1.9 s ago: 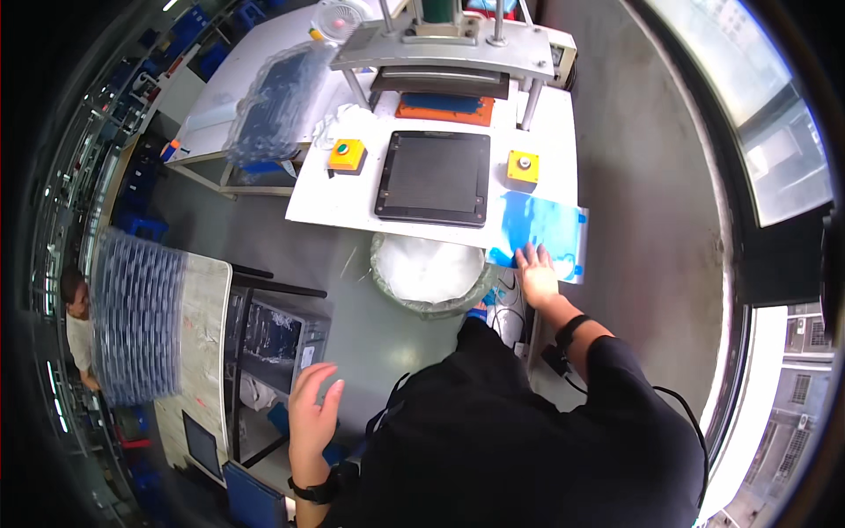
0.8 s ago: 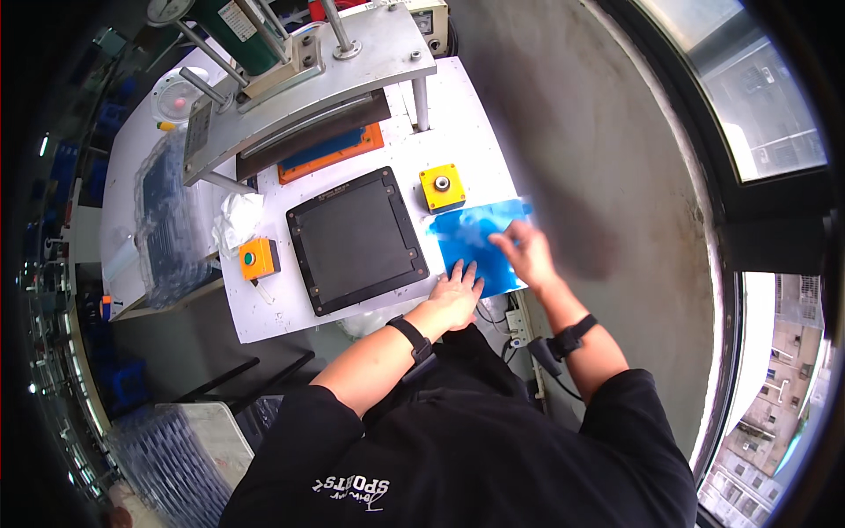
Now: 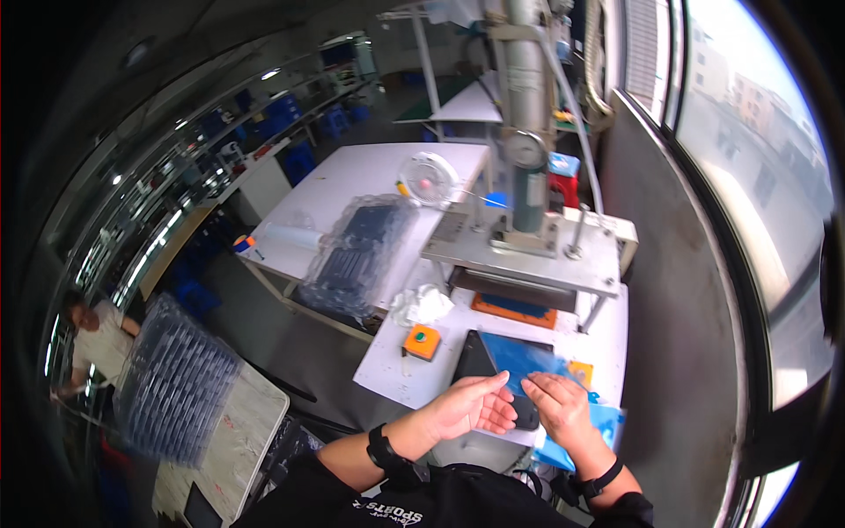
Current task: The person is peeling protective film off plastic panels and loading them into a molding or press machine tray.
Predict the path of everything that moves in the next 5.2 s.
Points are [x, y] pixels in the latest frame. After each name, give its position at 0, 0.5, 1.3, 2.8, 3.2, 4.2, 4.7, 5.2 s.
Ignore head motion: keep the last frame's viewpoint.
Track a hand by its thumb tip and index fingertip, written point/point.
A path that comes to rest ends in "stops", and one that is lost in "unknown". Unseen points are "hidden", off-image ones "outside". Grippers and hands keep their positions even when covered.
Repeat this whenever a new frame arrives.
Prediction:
blue adhesive film sheet with tabs: [528, 363] [384, 352] [506, 364] [500, 376] stops
clear plastic tray: [359, 253] [359, 253] [359, 253] [359, 253] [359, 253] [344, 247] [261, 400] [243, 426]
left hand: [503, 377]/[511, 401] [445, 384]/[446, 388] [344, 352]/[340, 355] [485, 415]/[486, 413] [424, 447]/[424, 446] [332, 287]/[324, 278] [265, 484]/[253, 474] [274, 461]/[254, 450]
right hand: [538, 399]/[529, 384] [442, 385]/[447, 374] [544, 385]/[541, 387] [574, 472]/[574, 475] [542, 435]/[541, 440] [492, 417]/[494, 418] [430, 404]/[430, 405] [445, 418]/[448, 417]

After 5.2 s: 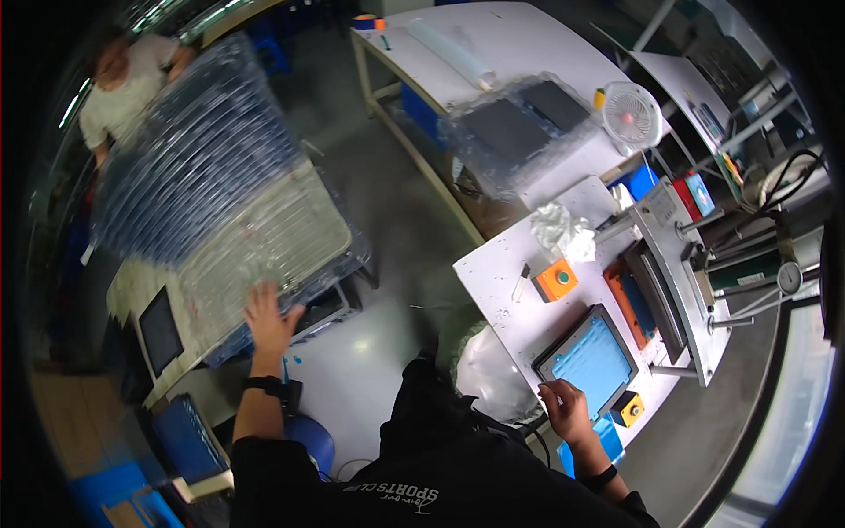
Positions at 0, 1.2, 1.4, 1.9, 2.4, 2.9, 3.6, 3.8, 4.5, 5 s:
blue adhesive film sheet with tabs: [593, 366] [593, 366] [593, 366] [593, 366] hidden hidden hidden hidden hidden [664, 397]
clear plastic tray: [264, 253] [254, 230] stops
thin gray panel: [506, 132] [563, 127] [602, 285] [619, 363] [585, 365] [581, 364] [581, 367] [582, 360] [631, 479] [661, 397]
thin gray panel with ribbed adhesive: [636, 301] [636, 301] [636, 301] [636, 301] [636, 301] [636, 301] [636, 301] [636, 301] [624, 310] [618, 334]
blue backing film with tabs: [636, 301] [636, 301] [636, 301] [636, 301] [636, 301] [636, 301] [636, 301] [636, 301] [624, 310] [618, 334]
left hand: [284, 310]/[264, 288] [535, 106]/[529, 110] [576, 247]/[571, 252] [588, 353]/[587, 342] [553, 349]/[546, 346] [554, 348]/[548, 341] [550, 352]/[547, 346] [554, 349]/[552, 345] [620, 294]/[613, 297] [592, 322]/[590, 317]
right hand: [543, 391]/[543, 389] [582, 419]/[588, 416] [609, 394]/[633, 384] [617, 405]/[618, 403] [593, 405]/[596, 403] [585, 404]/[590, 402] [573, 355]/[595, 338] [579, 344]/[609, 327] [643, 505]/[642, 504] [656, 433]/[667, 413]

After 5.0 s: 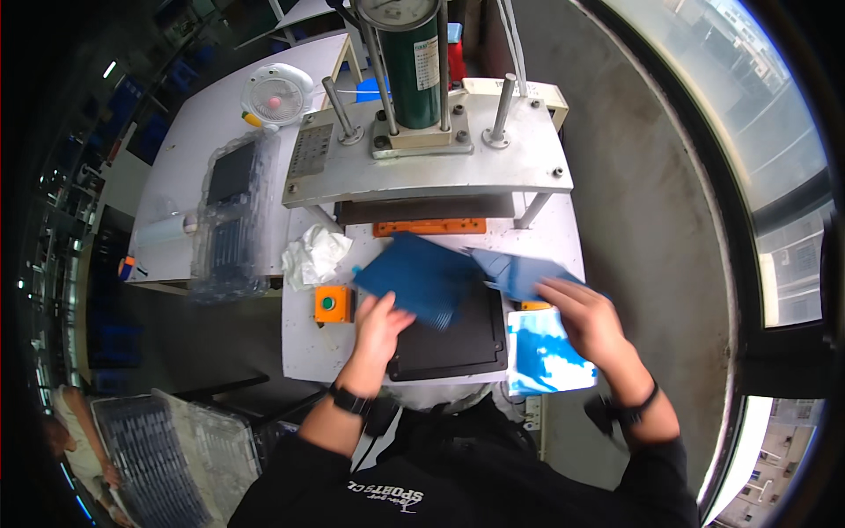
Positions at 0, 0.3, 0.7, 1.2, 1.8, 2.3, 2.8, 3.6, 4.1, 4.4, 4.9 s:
blue adhesive film sheet with tabs: [522, 273] [432, 232] [431, 226] [431, 218] hidden hidden hidden hidden hidden hidden hidden
thin gray panel: [522, 273] [432, 232] [431, 226] [431, 218] hidden hidden hidden hidden hidden hidden hidden
thin gray panel with ribbed adhesive: [415, 277] [325, 367] [307, 388] [283, 371] [345, 483] outside outside outside outside outside outside
blue backing film with tabs: [415, 277] [325, 367] [307, 388] [283, 371] [345, 483] outside outside outside outside outside outside
left hand: [391, 293]/[390, 287] [287, 399]/[289, 384] [278, 423]/[276, 410] [259, 405]/[261, 392] outside/[344, 508] outside outside outside outside stops
right hand: [560, 309]/[542, 285] [427, 247]/[412, 228] [429, 230]/[414, 217] [512, 277]/[535, 251] [331, 417]/[339, 397] outside outside outside outside outside outside

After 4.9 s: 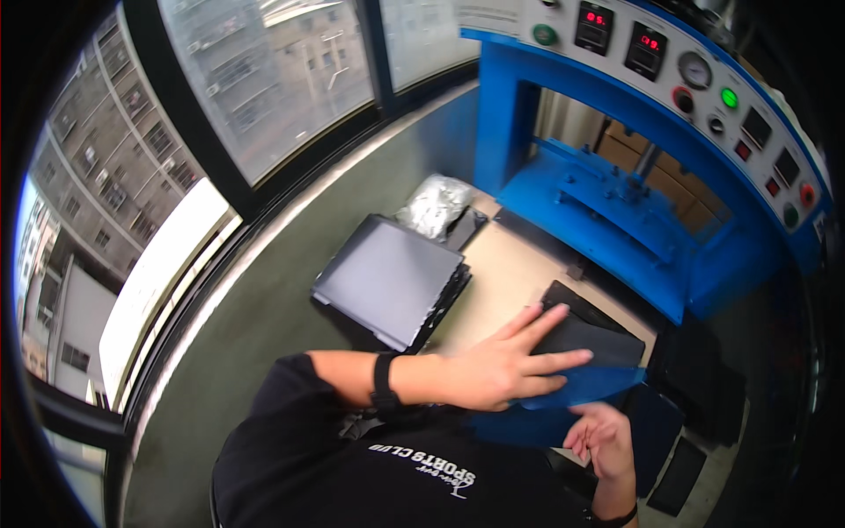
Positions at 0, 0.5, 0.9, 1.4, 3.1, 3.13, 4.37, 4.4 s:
thin gray panel with ribbed adhesive: [568, 376] [515, 374] [481, 375] [539, 388] [586, 355] [589, 357] [576, 361] [576, 361]
blue backing film with tabs: [561, 403] [542, 370] [517, 378] [606, 430] hidden hidden hidden hidden
left hand: [519, 392]/[550, 385] [506, 274]/[547, 279] [542, 294]/[572, 326] [596, 319]/[620, 366] [597, 263]/[614, 261] [597, 267]/[613, 259] [532, 325]/[515, 322] [535, 329]/[519, 325]
right hand: [596, 420]/[576, 416] [537, 367]/[522, 356] [508, 366]/[499, 372] [640, 437]/[633, 426] [613, 403]/[605, 384] [614, 395]/[608, 377] [611, 444]/[627, 441] [609, 450]/[629, 448]

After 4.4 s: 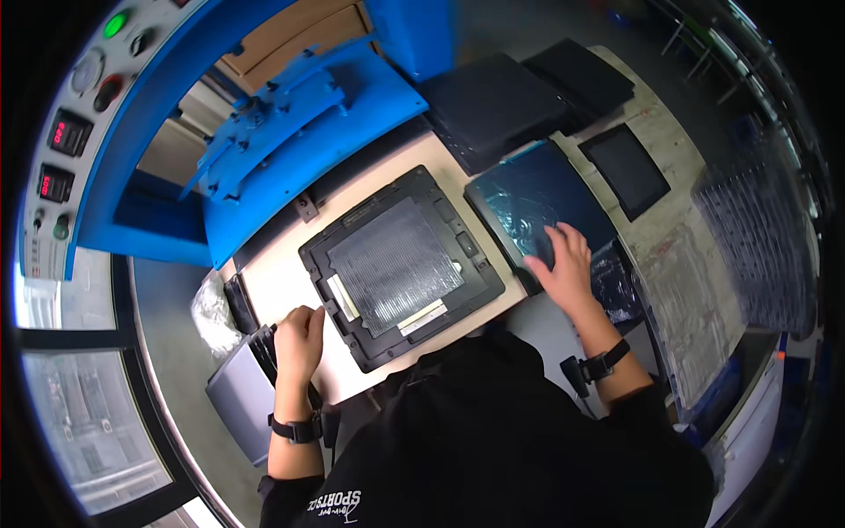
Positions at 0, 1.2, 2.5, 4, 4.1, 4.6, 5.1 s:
black ribbed plastic cover: [539, 209] [549, 212] [416, 226] [242, 265] [254, 259] [197, 339] [228, 300]
wrinkled blue protective film: [543, 206] [548, 213] [432, 216] [516, 317] hidden hidden hidden
left hand: [327, 305]/[319, 317] [516, 247]/[495, 211] [336, 276]/[338, 243] [138, 316]/[148, 294] [141, 310]/[148, 291] [144, 347]/[145, 324] [135, 381]/[135, 354]
right hand: [527, 260]/[541, 233] [576, 230]/[595, 205] [492, 92]/[477, 75] [512, 324]/[518, 315] [492, 310]/[498, 300] [422, 268]/[429, 255] [461, 308]/[463, 293]

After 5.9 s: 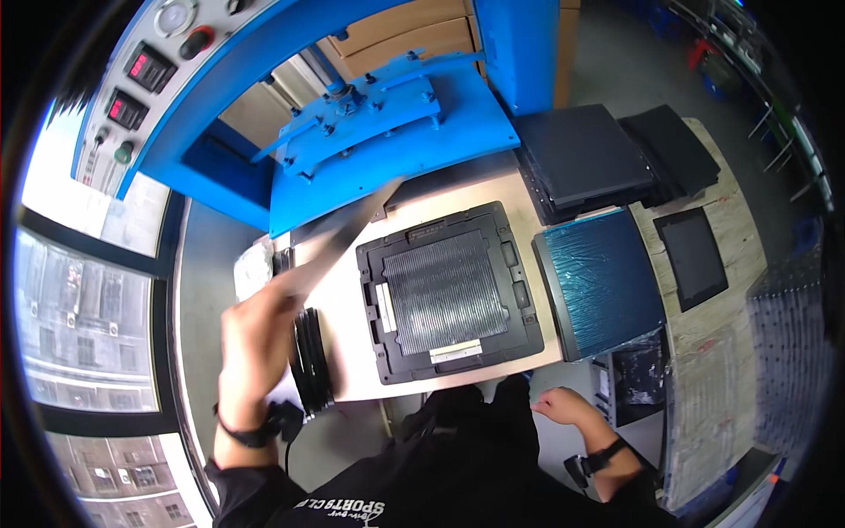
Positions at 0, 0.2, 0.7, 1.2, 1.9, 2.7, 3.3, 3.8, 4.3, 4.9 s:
thin gray panel with ribbed adhesive: [445, 292] [445, 292] hidden hidden hidden hidden [512, 270] [606, 179] [581, 155] [578, 153]
black ribbed plastic cover: [337, 244] [398, 267] [436, 298] [444, 299] [444, 297] [423, 281] [507, 275] [600, 184] [578, 158] [576, 158]
left hand: [287, 305]/[299, 281] [414, 295]/[427, 267] [411, 362]/[430, 320] [425, 375]/[444, 336] [441, 321]/[425, 266] [317, 321]/[365, 318] [441, 253]/[450, 234] [557, 209]/[556, 205] [551, 179]/[525, 169] [551, 176]/[523, 165]
right hand: [529, 406]/[540, 407] [536, 356]/[552, 333] [502, 328]/[470, 306] [490, 362]/[480, 314] [453, 288]/[452, 236] [404, 245]/[400, 210] [601, 297]/[591, 275] [660, 181]/[657, 176] [625, 159]/[627, 155] [625, 161]/[632, 155]

